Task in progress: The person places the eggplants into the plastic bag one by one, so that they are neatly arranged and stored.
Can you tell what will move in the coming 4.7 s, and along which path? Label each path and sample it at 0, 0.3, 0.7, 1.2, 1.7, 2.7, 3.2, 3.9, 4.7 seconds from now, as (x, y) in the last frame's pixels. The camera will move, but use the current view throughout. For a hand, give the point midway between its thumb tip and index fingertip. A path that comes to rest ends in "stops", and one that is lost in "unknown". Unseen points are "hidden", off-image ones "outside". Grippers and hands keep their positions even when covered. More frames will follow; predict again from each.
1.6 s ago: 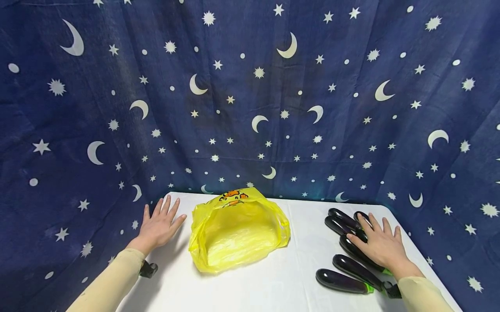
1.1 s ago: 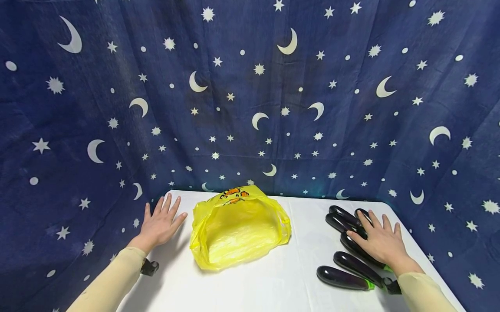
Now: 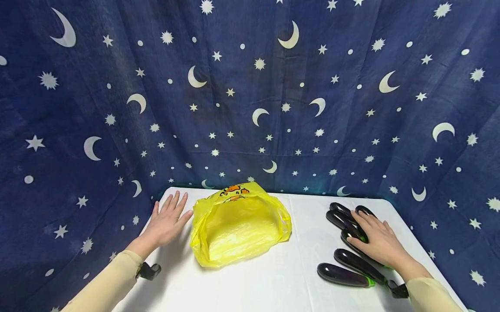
dark purple eggplant with green stem: (345, 276) (345, 276) (345, 276) (345, 276) (345, 276) (341, 277) (338, 275) (333, 273) (332, 272)
right hand: (353, 226) (349, 229) (344, 237) (338, 253) (350, 270) (347, 279) (341, 277) (337, 276) (335, 273)

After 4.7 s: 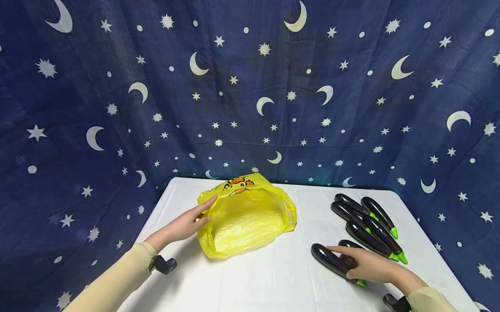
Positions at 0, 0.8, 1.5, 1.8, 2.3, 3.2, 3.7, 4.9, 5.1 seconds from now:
dark purple eggplant with green stem: (335, 263) (301, 243) (250, 222) (237, 217) (227, 216) (221, 221) stops
right hand: (338, 264) (307, 243) (254, 221) (240, 215) (229, 214) (220, 217) (219, 218) (231, 214) (236, 214)

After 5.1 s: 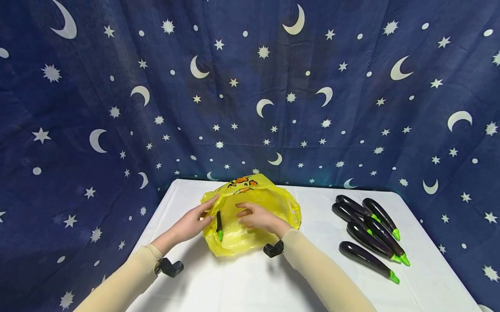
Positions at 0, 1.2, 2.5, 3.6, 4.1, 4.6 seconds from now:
dark purple eggplant with green stem: (366, 259) (366, 259) (366, 259) (367, 259) (360, 257) (355, 258)
right hand: (237, 215) (313, 225) (376, 248) (371, 257) (365, 257) (357, 256)

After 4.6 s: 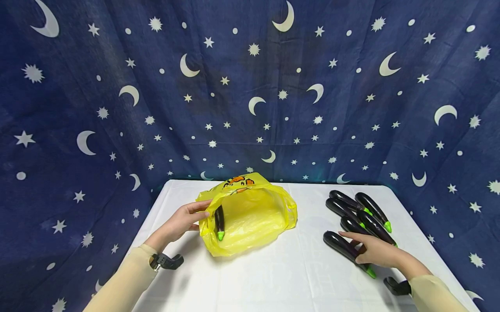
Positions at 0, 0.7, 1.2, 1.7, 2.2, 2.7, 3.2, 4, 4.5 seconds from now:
dark purple eggplant with green stem: (348, 251) (345, 250) (342, 249) (311, 234) (272, 227) (248, 217) (232, 217) (224, 219) (221, 221)
right hand: (350, 250) (348, 248) (344, 245) (316, 232) (277, 225) (251, 214) (233, 214) (224, 214) (222, 217)

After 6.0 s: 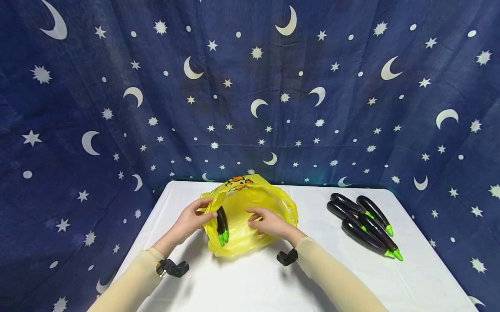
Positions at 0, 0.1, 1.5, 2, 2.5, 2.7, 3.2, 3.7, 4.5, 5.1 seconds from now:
right hand: (249, 219) (253, 220) (330, 215) (350, 216) (363, 225) (363, 228) (364, 232) (364, 235) (364, 238) (363, 239)

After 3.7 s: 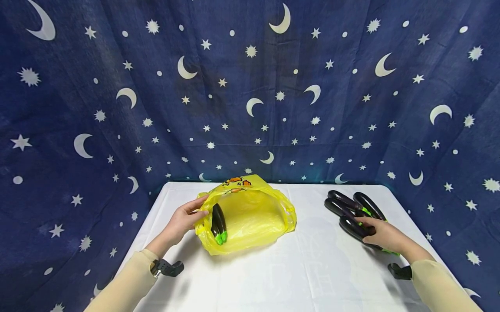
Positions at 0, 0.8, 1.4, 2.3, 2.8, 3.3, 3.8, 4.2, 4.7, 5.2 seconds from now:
dark purple eggplant with green stem: (362, 235) (360, 236) (358, 239) (355, 239) (343, 232) (319, 227) (285, 227) (260, 223) (236, 216) (231, 215)
right hand: (362, 231) (362, 235) (361, 236) (359, 236) (348, 227) (324, 224) (290, 224) (263, 219) (238, 212) (232, 209)

